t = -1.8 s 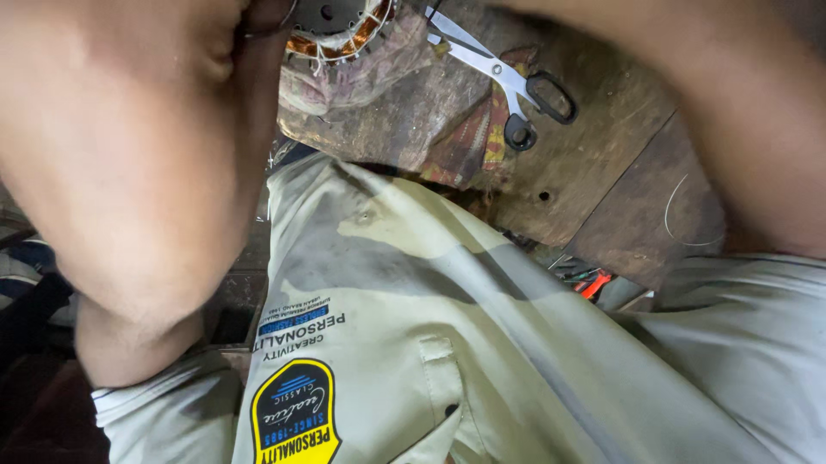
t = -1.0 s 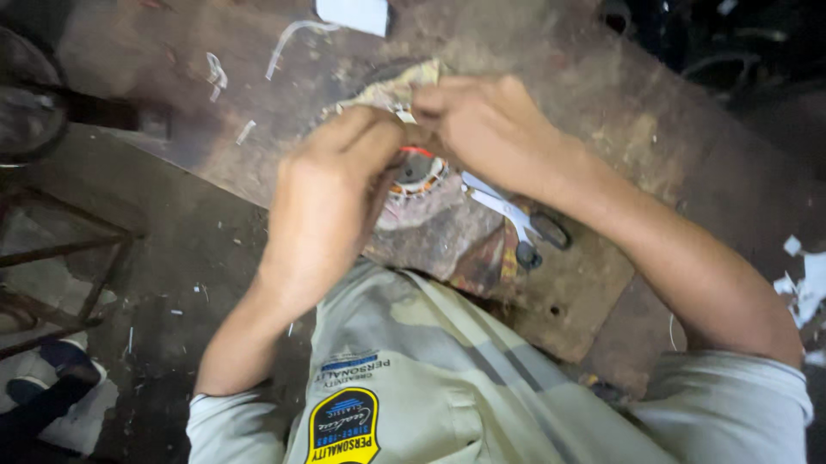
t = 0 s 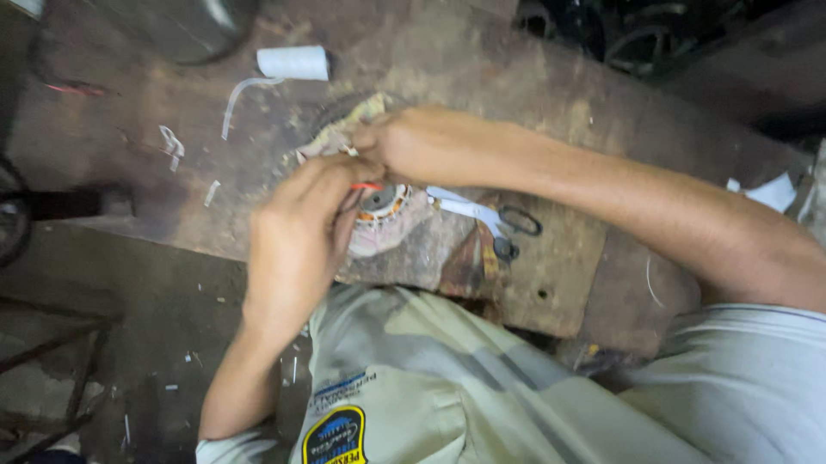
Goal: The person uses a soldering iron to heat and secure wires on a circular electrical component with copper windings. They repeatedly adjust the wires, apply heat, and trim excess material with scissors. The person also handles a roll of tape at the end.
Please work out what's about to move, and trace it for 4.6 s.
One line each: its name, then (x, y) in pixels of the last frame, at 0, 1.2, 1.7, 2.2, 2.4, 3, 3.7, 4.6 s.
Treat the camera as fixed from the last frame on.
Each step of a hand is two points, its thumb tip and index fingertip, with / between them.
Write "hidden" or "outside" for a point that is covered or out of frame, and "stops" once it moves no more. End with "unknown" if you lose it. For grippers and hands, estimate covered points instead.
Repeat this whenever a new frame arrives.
red and black lead wires: (365, 188) (349, 189) (360, 167) (365, 189) (373, 192) (353, 208) (327, 184) (328, 174)
left hand: (368, 192)/(370, 170) (365, 188)/(374, 167) (354, 199)/(388, 154) (361, 171)/(392, 155) (364, 184)/(394, 160) (334, 200)/(377, 171) (331, 188)/(352, 169) (333, 316)/(333, 305)
right hand: (375, 175)/(370, 163) (393, 179)/(399, 166) (379, 173)/(393, 164) (386, 180)/(389, 176) (389, 184)/(390, 171) (392, 169)/(390, 155) (399, 179)/(399, 167) (603, 331)/(608, 322)

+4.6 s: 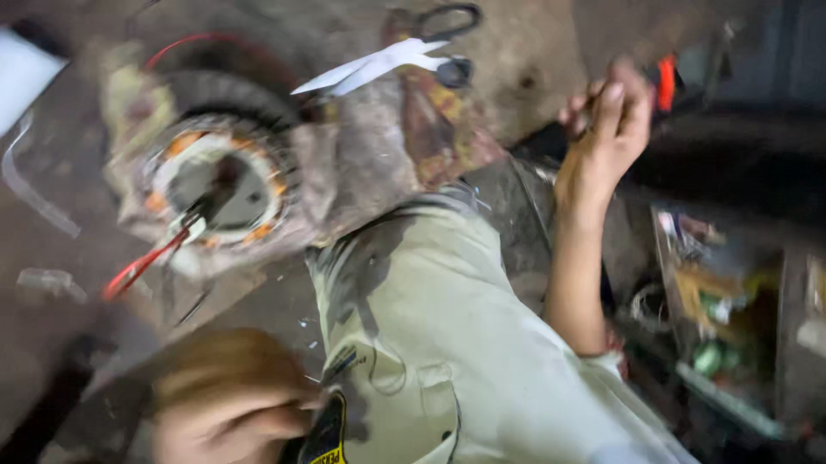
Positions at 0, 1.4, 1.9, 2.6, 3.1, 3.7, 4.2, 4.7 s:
metal tool drawer: (633, 111) (633, 111) (633, 111) (633, 111) (633, 111) (661, 114) (676, 121) (670, 105)
left hand: (310, 391)/(302, 376) (607, 238)/(597, 231) (597, 253)/(586, 247) (589, 206)/(583, 206) (607, 174)/(574, 172) (627, 145)/(564, 133) (629, 145)/(565, 139) (616, 158)/(572, 150)
right hand: (613, 90)/(615, 71) (670, 96)/(663, 86) (692, 29)/(698, 15) (634, 74)/(634, 52) (616, 98)/(615, 70) (662, 172)/(670, 156) (665, 160)/(668, 145) (676, 134)/(672, 125)

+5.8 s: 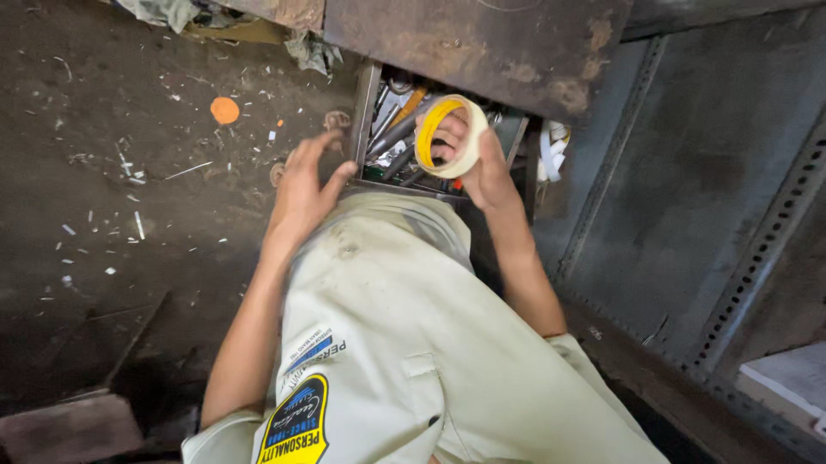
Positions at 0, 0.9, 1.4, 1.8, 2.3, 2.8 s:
roll of masking tape with yellow core: (450, 135) (335, 234) (288, 264) (268, 262) (216, 270) (218, 340)
left hand: (357, 172)/(339, 139) (315, 296)/(269, 232) (231, 323)/(190, 293) (255, 351)/(147, 327) (180, 317)/(90, 305) (191, 391)/(108, 398)
right hand: (484, 132)/(444, 95) (401, 251)/(382, 180) (350, 260)/(336, 203) (317, 270)/(316, 225) (276, 289)/(262, 242) (266, 335)/(230, 287)

